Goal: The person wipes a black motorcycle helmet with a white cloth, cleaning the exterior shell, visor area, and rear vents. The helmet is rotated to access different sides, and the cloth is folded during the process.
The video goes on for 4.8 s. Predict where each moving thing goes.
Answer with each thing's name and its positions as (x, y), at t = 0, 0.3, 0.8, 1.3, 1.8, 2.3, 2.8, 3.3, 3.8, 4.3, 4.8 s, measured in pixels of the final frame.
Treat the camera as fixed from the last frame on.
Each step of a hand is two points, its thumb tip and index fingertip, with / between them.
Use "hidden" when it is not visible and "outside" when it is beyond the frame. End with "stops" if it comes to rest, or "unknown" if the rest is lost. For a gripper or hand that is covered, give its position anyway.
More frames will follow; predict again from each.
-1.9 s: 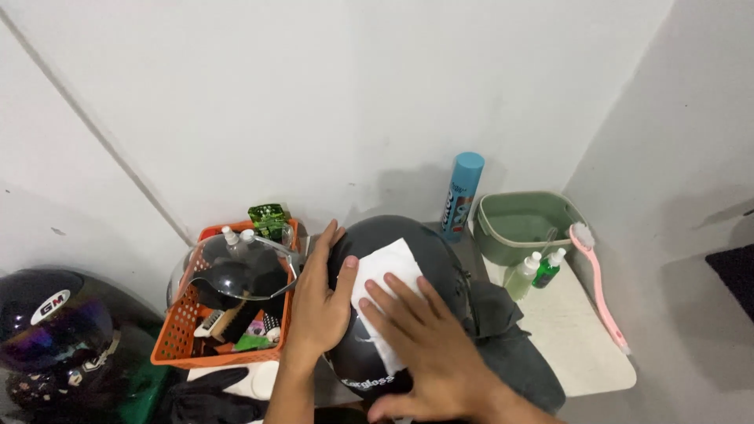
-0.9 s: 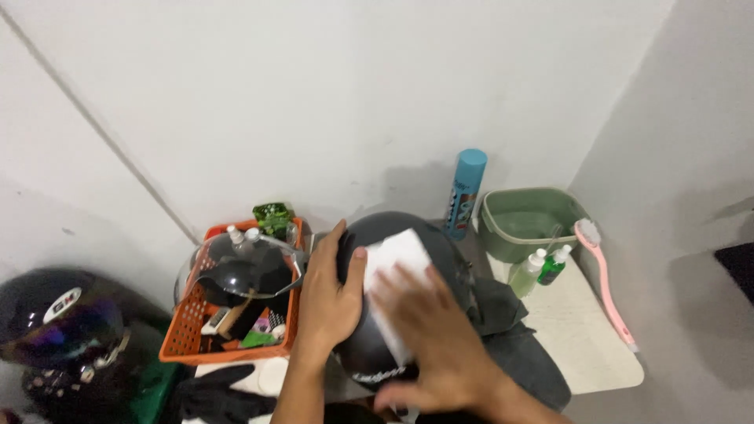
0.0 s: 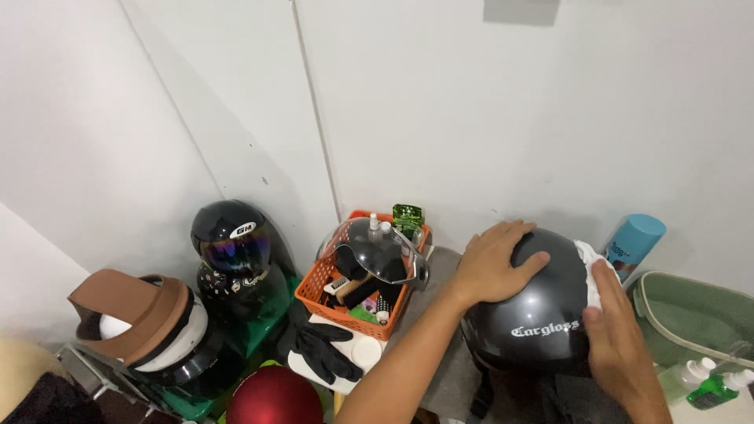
black Cargloss motorcycle helmet: (533, 304) (534, 301) (548, 293) (553, 292) (560, 288) (545, 280) (541, 280) (538, 283) (531, 285) (537, 282) (534, 289)
white wiping cloth: (595, 273) (569, 282) (598, 278) (615, 280) (568, 264) (545, 276) (557, 263) (484, 247) (541, 261) (507, 230) (483, 284)
left hand: (546, 253)/(535, 225) (539, 246)/(530, 223) (559, 227)/(540, 214) (555, 224)/(537, 212) (530, 212)/(530, 200) (562, 286)/(554, 244) (580, 275)/(567, 232) (482, 240)/(485, 239) (578, 283)/(566, 239) (517, 219)/(515, 220) (484, 281)/(470, 264)
right hand: (592, 306)/(599, 266) (525, 333)/(552, 275) (548, 319)/(580, 269) (563, 305)/(608, 266) (510, 303)/(545, 250) (622, 259)/(630, 225) (613, 254)/(643, 223) (586, 251)/(620, 223) (598, 254)/(625, 224) (588, 252)/(621, 222) (584, 253)/(620, 226)

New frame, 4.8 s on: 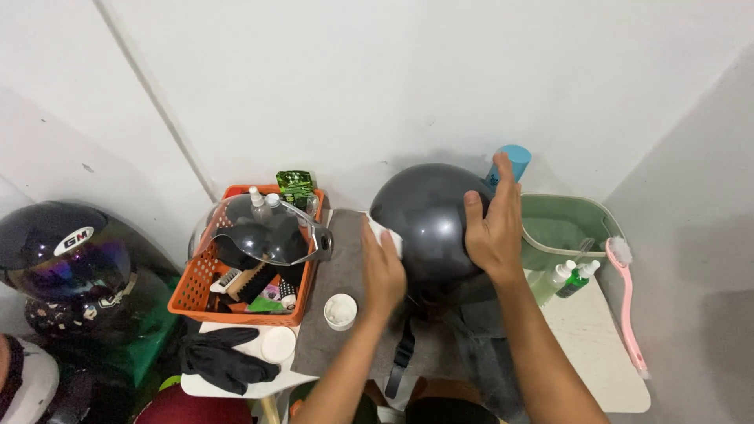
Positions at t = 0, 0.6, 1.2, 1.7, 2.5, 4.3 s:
black Cargloss motorcycle helmet: (432, 233) (432, 227) (433, 225) (448, 241) (437, 224) (440, 281)
white wiping cloth: (385, 238) (429, 239) (389, 188) (394, 255) (400, 252) (438, 214)
left hand: (385, 235)/(368, 220) (469, 268)/(444, 218) (386, 175)/(387, 171) (388, 250)/(375, 233) (425, 279)/(410, 238) (471, 231)/(478, 186)
right hand: (472, 189)/(498, 156) (477, 191)/(498, 156) (477, 191)/(496, 157) (536, 268)/(556, 247) (482, 245)/(448, 231) (454, 357)/(503, 323)

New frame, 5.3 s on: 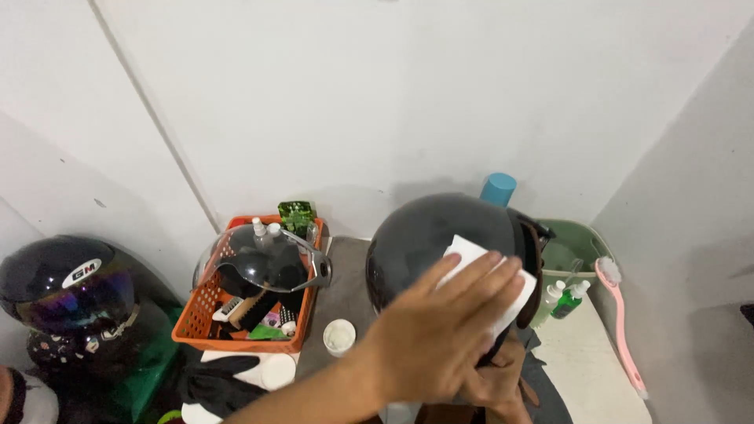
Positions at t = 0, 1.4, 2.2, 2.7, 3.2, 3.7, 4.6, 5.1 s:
black Cargloss motorcycle helmet: (451, 277) (497, 242) (488, 257) (472, 269) (494, 279) (465, 307) (485, 311) (451, 283)
white wiping cloth: (489, 280) (425, 298) (372, 282) (428, 291) (404, 275) (412, 271) (431, 262) (402, 238)
left hand: (474, 327)/(508, 267) (456, 338)/(418, 280) (365, 257)/(408, 244) (464, 343)/(441, 267) (409, 304)/(394, 239) (345, 239)/(378, 225) (451, 302)/(452, 206) (419, 245)/(412, 203)
right hand: (440, 343)/(468, 355) (617, 309)/(574, 235) (602, 298)/(568, 251) (534, 291)/(498, 260) (567, 293)/(538, 248) (566, 293)/(516, 266) (506, 227)/(496, 234) (489, 228)/(488, 224)

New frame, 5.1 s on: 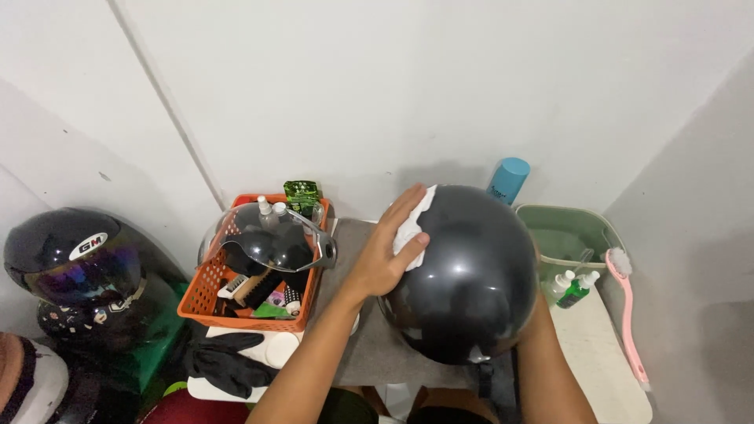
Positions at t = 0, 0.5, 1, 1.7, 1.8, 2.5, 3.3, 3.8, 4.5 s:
black Cargloss motorcycle helmet: (459, 273) (448, 277) (430, 257) (439, 255) (434, 258) (426, 258) (437, 274) (427, 286) (443, 339)
white wiping cloth: (413, 227) (391, 245) (436, 221) (468, 244) (482, 228) (441, 260) (494, 248) (458, 260) (467, 336)
left hand: (431, 236)/(425, 191) (403, 248)/(388, 215) (453, 231)/(442, 193) (470, 226)/(478, 171) (456, 214)/(463, 166) (451, 227)/(435, 193) (468, 286)/(428, 224) (448, 329)/(421, 267) (447, 330)/(412, 256)
right hand: (502, 219)/(500, 214) (502, 228)/(499, 214) (470, 246)/(475, 210) (471, 244)/(484, 197) (442, 235)/(446, 198) (444, 234)/(426, 201) (480, 212)/(459, 202) (452, 258)/(449, 214) (454, 347)/(464, 278)

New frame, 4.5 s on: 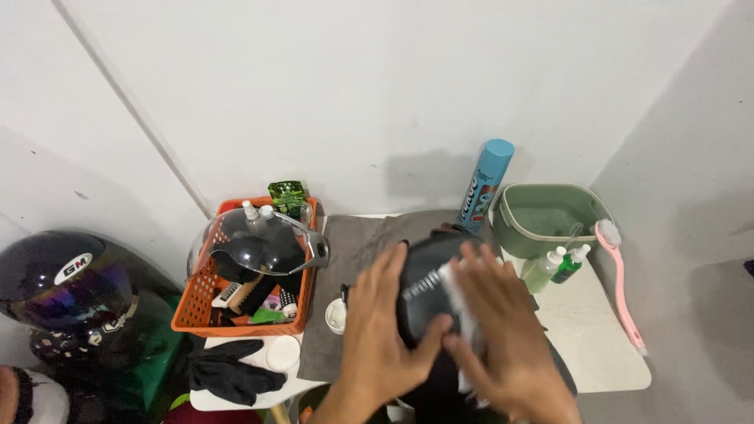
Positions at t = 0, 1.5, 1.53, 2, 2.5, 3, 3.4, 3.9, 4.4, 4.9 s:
black Cargloss motorcycle helmet: (438, 320) (475, 348) (476, 350) (473, 358) (478, 351) (470, 331) (464, 319) (476, 305) (459, 282) (446, 269)
white wiping cloth: (462, 316) (512, 276) (515, 277) (480, 341) (525, 291) (531, 311) (506, 299) (489, 284) (474, 270) (470, 255)
left hand: (442, 311)/(401, 242) (455, 373)/(439, 315) (454, 375)/(439, 317) (458, 384)/(437, 326) (455, 382)/(437, 322) (456, 345)/(437, 296) (462, 322)/(442, 273) (465, 290)/(437, 244) (423, 241)/(409, 210) (417, 260)/(400, 218)
right hand: (450, 328)/(455, 259) (523, 274)/(479, 250) (527, 276)/(478, 250) (460, 382)/(441, 309) (535, 294)/(496, 262) (541, 325)/(522, 268) (506, 308)/(493, 252) (550, 281)/(512, 261) (439, 298)/(464, 233) (454, 252)/(466, 204)

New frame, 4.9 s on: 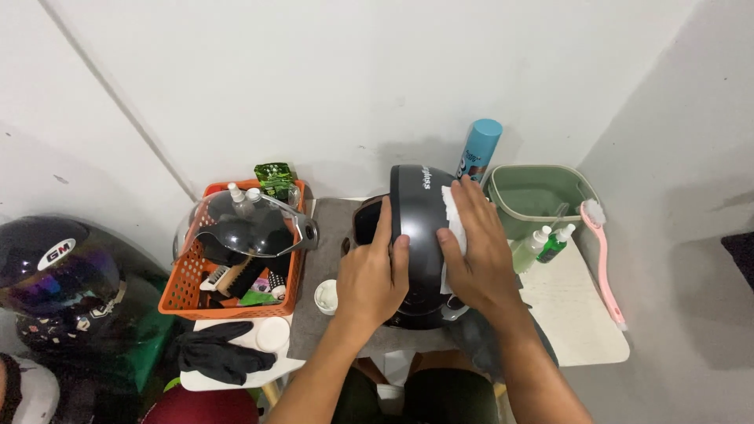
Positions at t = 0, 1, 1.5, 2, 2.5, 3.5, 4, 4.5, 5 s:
black Cargloss motorcycle helmet: (431, 247) (410, 208) (406, 211) (410, 208) (412, 209) (412, 210) stops
white wiping cloth: (455, 233) (463, 220) (402, 158) (378, 224) (396, 231) (388, 245) (389, 255) (420, 240) (383, 263)
left hand: (402, 239)/(385, 198) (369, 153)/(378, 190) (363, 155)/(378, 192) (357, 143)/(387, 159) (373, 169)/(396, 183) (382, 186)/(392, 188) (380, 187)/(394, 185) (369, 177)/(392, 187) (367, 177)/(367, 209)
right hand: (439, 231)/(451, 183) (456, 233)/(471, 199) (388, 165)/(401, 134) (350, 277)/(356, 215) (364, 274)/(372, 220) (371, 281)/(366, 235) (381, 287)/(370, 242) (424, 247)/(418, 231) (394, 262)/(388, 255)

